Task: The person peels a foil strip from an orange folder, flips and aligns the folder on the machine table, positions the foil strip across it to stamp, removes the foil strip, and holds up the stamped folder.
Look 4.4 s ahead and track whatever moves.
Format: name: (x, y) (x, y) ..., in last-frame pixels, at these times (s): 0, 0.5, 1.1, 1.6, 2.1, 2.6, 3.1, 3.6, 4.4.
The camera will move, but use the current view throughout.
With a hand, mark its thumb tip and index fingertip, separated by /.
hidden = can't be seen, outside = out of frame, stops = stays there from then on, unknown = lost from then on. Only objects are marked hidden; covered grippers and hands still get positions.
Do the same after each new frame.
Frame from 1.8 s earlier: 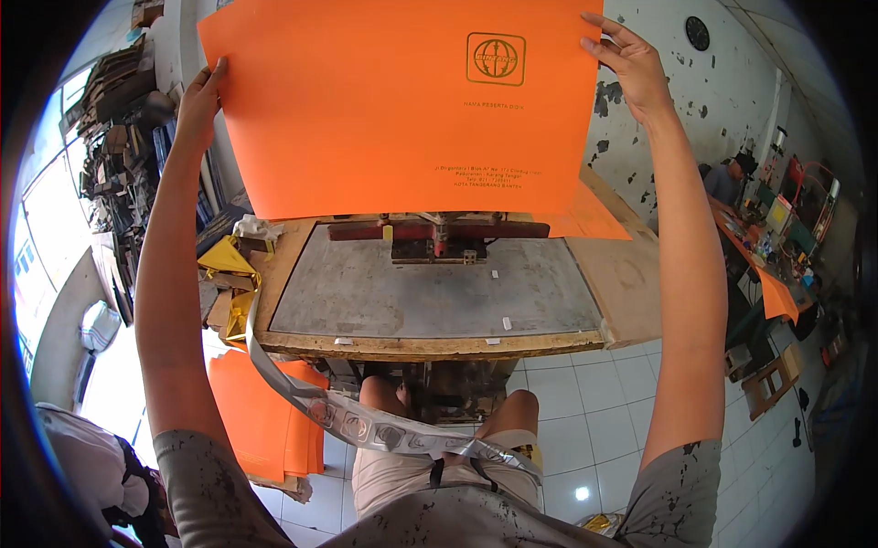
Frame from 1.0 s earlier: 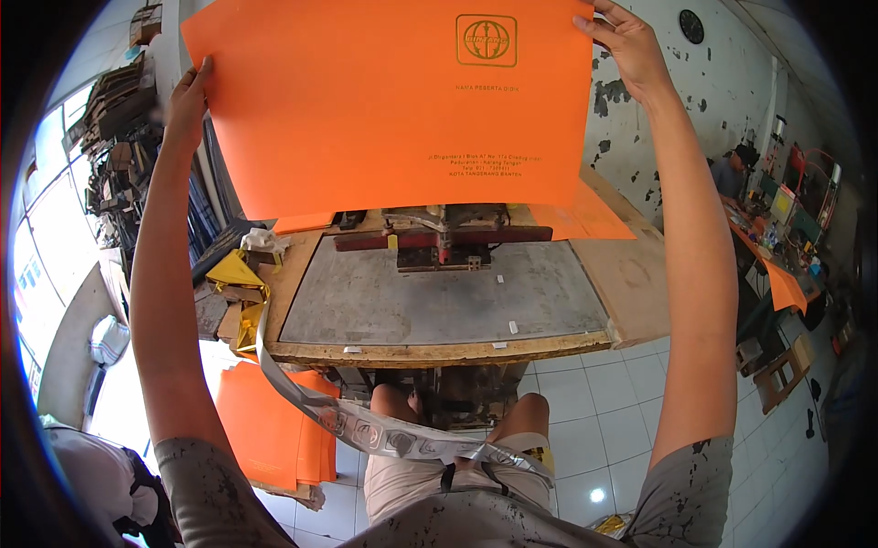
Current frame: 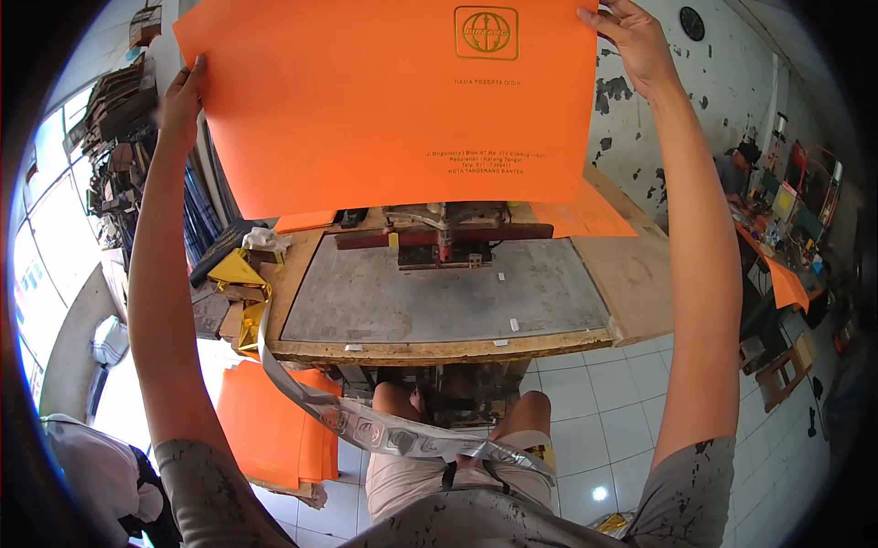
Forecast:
orange folder with gold globe stamp: (391, 74) (393, 78) (395, 85) (399, 88) (405, 96) (403, 107) (403, 119) (406, 142) (405, 303)
left hand: (200, 58)/(209, 58) (202, 61)/(212, 60) (204, 67)/(214, 66) (210, 67)/(219, 68) (217, 74)/(226, 75) (222, 85)/(231, 86) (226, 97)/(234, 98) (222, 125)/(234, 124) (289, 279)/(291, 280)
right hand: (582, 13)/outside (585, 19)/outside (585, 23)/outside (586, 27)/(580, 2) (590, 36)/(583, 13) (582, 47)/(576, 24) (579, 62)/(572, 38) (585, 91)/(579, 64) (511, 269)/(510, 259)

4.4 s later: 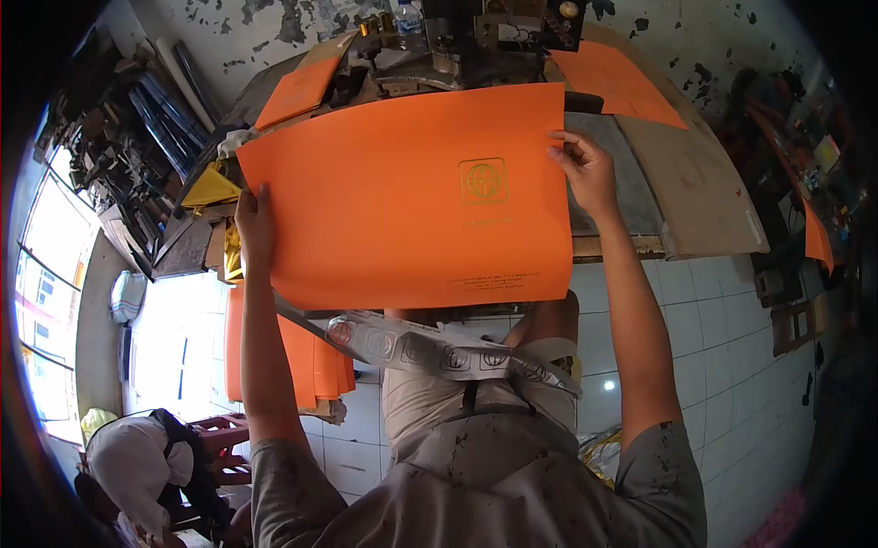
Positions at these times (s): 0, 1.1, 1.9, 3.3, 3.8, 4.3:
left hand: (262, 186)/(267, 186) (257, 180)/(262, 176) (258, 179)/(262, 177) (256, 171)/(259, 168) stops
right hand: (551, 149)/(548, 136) (563, 161)/(561, 142) stops

